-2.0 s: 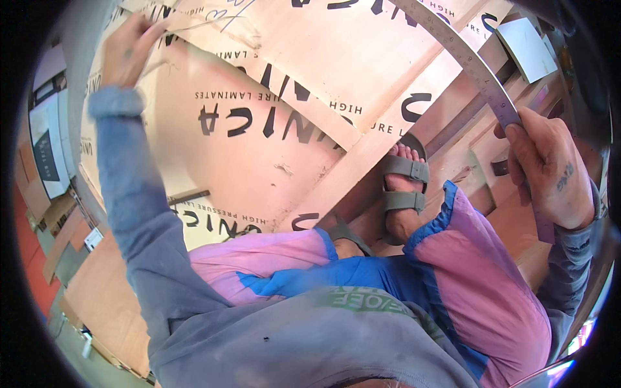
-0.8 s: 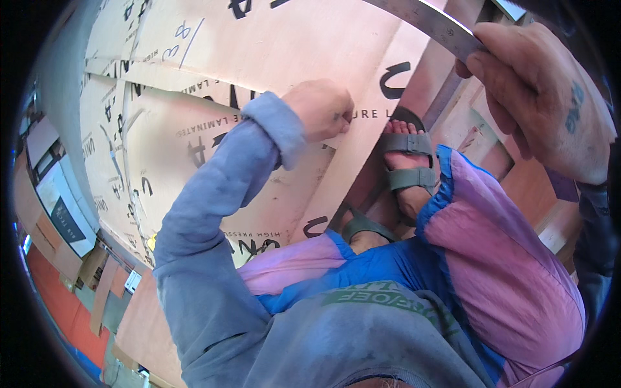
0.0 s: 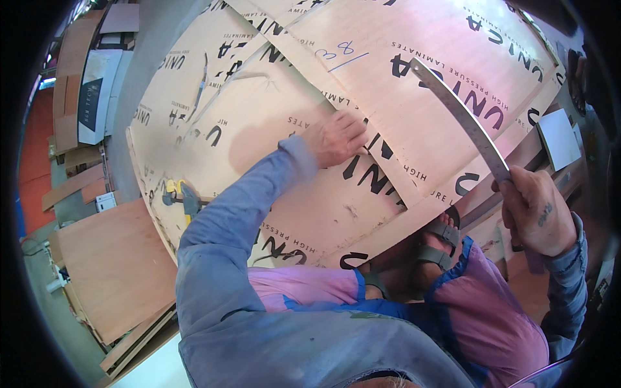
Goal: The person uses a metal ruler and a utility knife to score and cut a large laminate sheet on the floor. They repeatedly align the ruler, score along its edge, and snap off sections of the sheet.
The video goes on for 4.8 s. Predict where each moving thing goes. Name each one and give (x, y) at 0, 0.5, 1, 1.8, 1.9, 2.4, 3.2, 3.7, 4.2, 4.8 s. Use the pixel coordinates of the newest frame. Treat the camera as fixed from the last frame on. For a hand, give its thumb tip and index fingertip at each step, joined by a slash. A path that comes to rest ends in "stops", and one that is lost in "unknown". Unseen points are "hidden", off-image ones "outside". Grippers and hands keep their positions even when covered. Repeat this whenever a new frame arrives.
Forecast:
metal ruler: (485, 145) (476, 164) (405, 127) (388, 126) (386, 124) (387, 131) (407, 153) (408, 161) (420, 181) (426, 187)
left hand: (357, 156)/(363, 137) (363, 146)/(375, 123) (322, 72)/(337, 53) (333, 78)/(340, 76) (332, 82)/(340, 76) (331, 109)/(338, 82) (344, 122)/(351, 99) (342, 123)/(350, 100) (357, 136)/(366, 117) (358, 141)/(368, 121)
right hand: (507, 184)/(504, 196) (497, 199)/(494, 211) (418, 144)/(423, 147) (399, 139)/(408, 143) (394, 136)/(407, 141) (401, 151)/(401, 151) (413, 170)/(425, 176) (415, 178)/(419, 181) (421, 196)/(433, 200) (430, 207)/(438, 205)

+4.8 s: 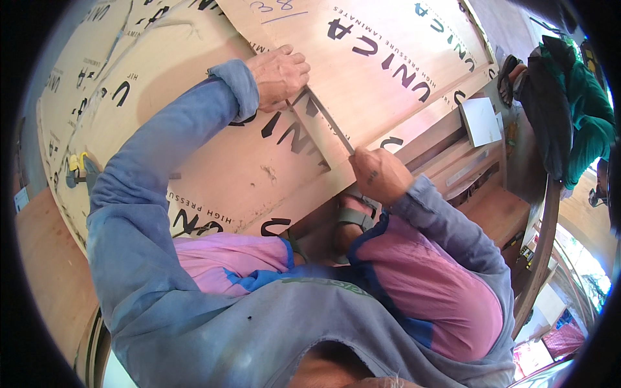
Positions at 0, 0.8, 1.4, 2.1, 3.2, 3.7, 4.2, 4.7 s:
metal ruler: (349, 148) (363, 166) (362, 182) (362, 181) (443, 137) (386, 84) (306, 72) (293, 79)
left hand: (279, 99)/(293, 78) (292, 120)/(306, 97) (303, 129)/(317, 112) (304, 127)/(319, 112) (324, 173)/(338, 163) (305, 115)/(318, 105) (247, 45)/(276, 21) (259, 45)/(274, 35)
right hand: (354, 169)/(362, 167) (370, 187)/(374, 185) (363, 194)/(371, 195) (371, 197)/(374, 196) (429, 167)/(420, 164) (410, 122)/(398, 101) (349, 106)/(311, 61) (332, 119)/(304, 70)

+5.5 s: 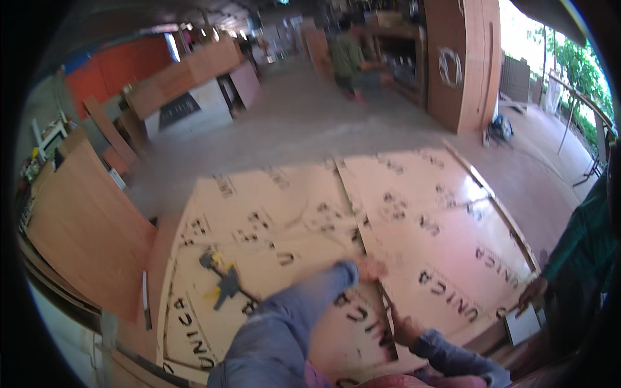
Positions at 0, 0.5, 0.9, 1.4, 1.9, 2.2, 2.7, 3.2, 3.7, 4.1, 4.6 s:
metal ruler: (388, 306) (379, 306) (379, 305) (379, 307) (387, 330) (393, 333) (394, 338) (403, 352) (396, 358) (399, 360) (401, 360)
left hand: (373, 277)/(382, 273) (364, 269)/(379, 265) (364, 269)/(380, 265) (365, 271)/(380, 264) (373, 290)/(387, 288) (376, 298)/(390, 291) (375, 300)/(389, 292) (382, 318)/(392, 314) (381, 316)/(395, 312) (383, 319)/(398, 312) (386, 319)/(399, 311)
right hand: (389, 329)/(394, 297) (387, 336)/(385, 305) (389, 339)/(385, 306) (390, 340)/(387, 307) (395, 360)/(392, 331) (405, 363)/(400, 331) (404, 367)/(401, 334) (414, 379)/(410, 350) (396, 385)/(403, 356) outside/(404, 361) (411, 387)/(409, 359)

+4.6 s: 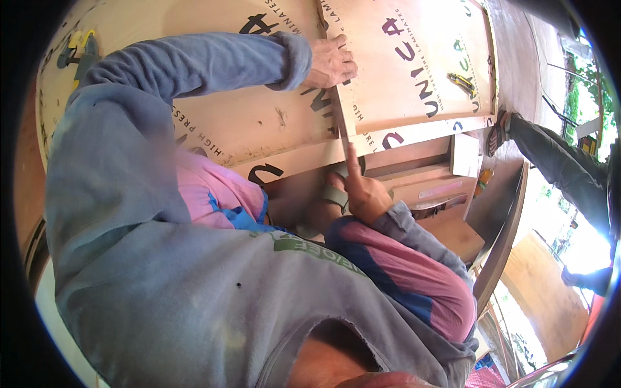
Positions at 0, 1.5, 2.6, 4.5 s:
metal ruler: (347, 144) (449, 88) (359, 154) (488, 61)
left hand: (335, 75)/(354, 70) (382, 3)/outside (331, 109)/(359, 116) (376, 101)/(374, 103)
right hand: (355, 189)/(359, 147) (431, 97)/(433, 89) (359, 178)/(364, 136) (522, 59)/(513, 26)

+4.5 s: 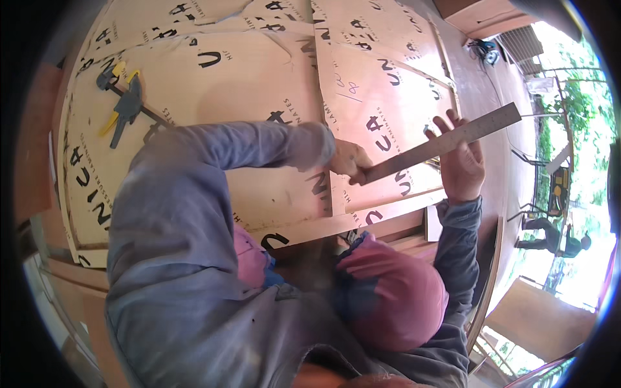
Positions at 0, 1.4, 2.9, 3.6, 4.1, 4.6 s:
metal ruler: (441, 145) (430, 87) (429, 95) (381, 64) (349, 49) (332, 54)
left hand: (362, 183)/(360, 185) (307, 113)/(302, 108) (309, 108)/(311, 87) (323, 123)/(313, 104) (333, 118)/(315, 102) (334, 118)/(318, 101)
right hand: (463, 138)/(458, 115) (463, 61)/(460, 47) (463, 69)/(457, 53) (407, 27)/(402, 16) (355, 14)/(348, 9) (324, 33)/(328, 31)

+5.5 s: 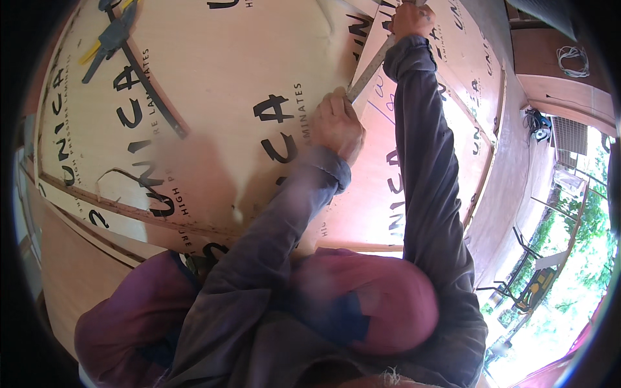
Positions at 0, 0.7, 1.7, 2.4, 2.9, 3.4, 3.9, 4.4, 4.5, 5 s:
metal ruler: (386, 50) (399, 39) (400, 32) (379, 31) (399, 22) (405, 25) (388, 26) (396, 7) (413, 17) (392, 10)
left hand: (355, 122)/(341, 97) (362, 108)/(350, 84) (363, 108)/(353, 85) (364, 98)/(347, 81) (365, 83)/(358, 67) (372, 83)/(363, 65) (372, 90)/(358, 67) (374, 74)/(356, 58) (391, 80)/(377, 63) (377, 76)/(363, 60)
right hand: (387, 25)/(400, 12) outside outside (377, 12)/(386, 7) outside outside (393, 1)/outside outside outside outside

